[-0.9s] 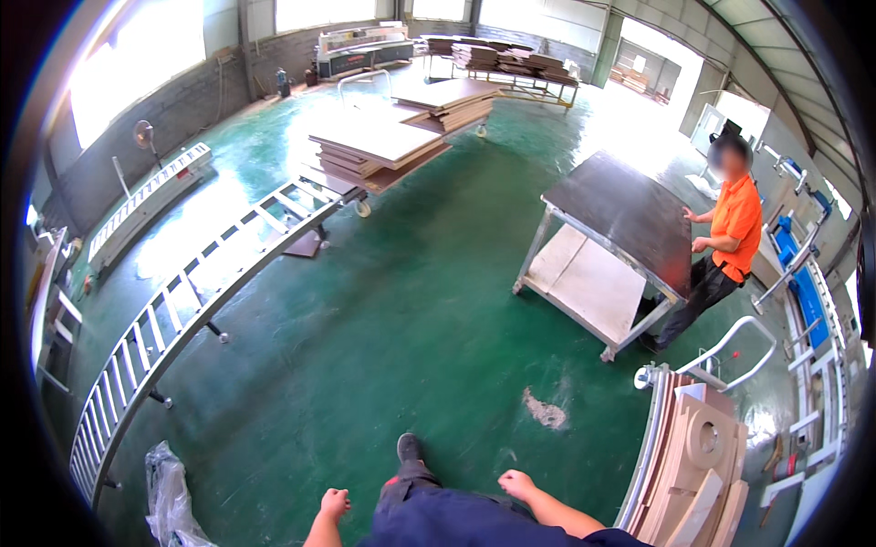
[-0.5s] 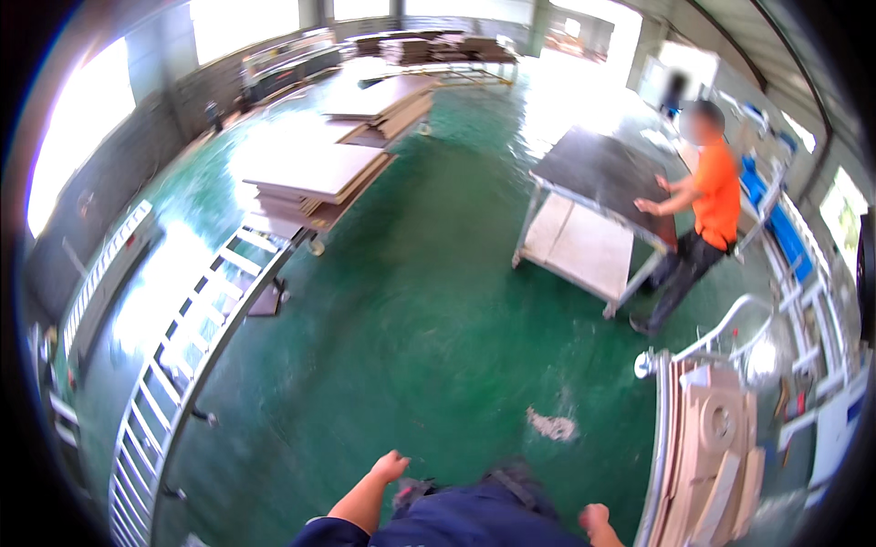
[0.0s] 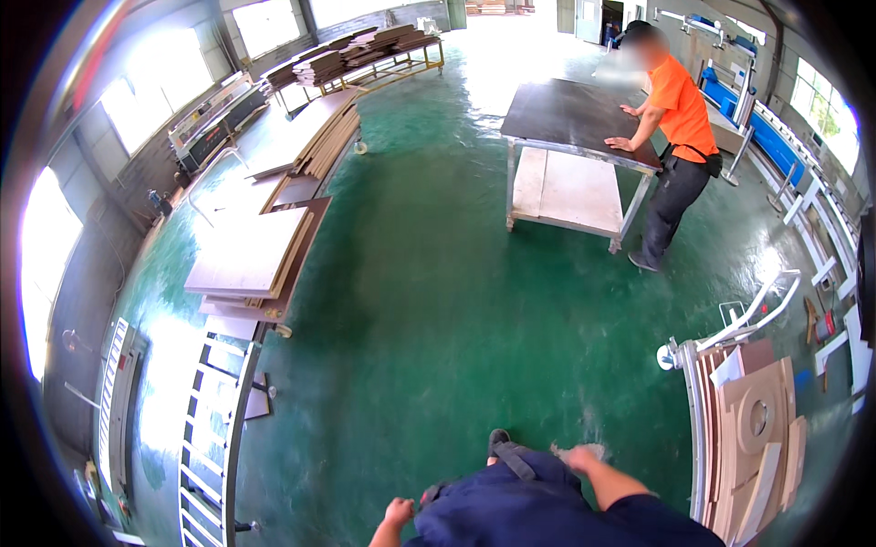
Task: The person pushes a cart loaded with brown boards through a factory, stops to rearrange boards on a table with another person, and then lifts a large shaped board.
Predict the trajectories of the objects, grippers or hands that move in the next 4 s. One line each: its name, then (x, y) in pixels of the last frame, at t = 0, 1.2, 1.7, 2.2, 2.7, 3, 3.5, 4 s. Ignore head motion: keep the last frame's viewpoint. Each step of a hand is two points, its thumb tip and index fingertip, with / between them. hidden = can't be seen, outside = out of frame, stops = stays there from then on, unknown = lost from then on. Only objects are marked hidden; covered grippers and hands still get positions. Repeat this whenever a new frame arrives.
left hand: (408, 504)/(404, 509) (427, 229)/(422, 238) (425, 208)/(424, 218) (410, 125)/(408, 130) (421, 149)/(422, 157) (393, 113)/(392, 118) (380, 106)/(378, 110) (375, 108)/(377, 112)
right hand: (561, 454)/(566, 456) (536, 226)/(536, 228) (489, 146)/(488, 147) (504, 147)/(504, 149) (439, 93)/(439, 95) (451, 102)/(451, 103) (426, 90)/(427, 90) (356, 80)/(356, 82)

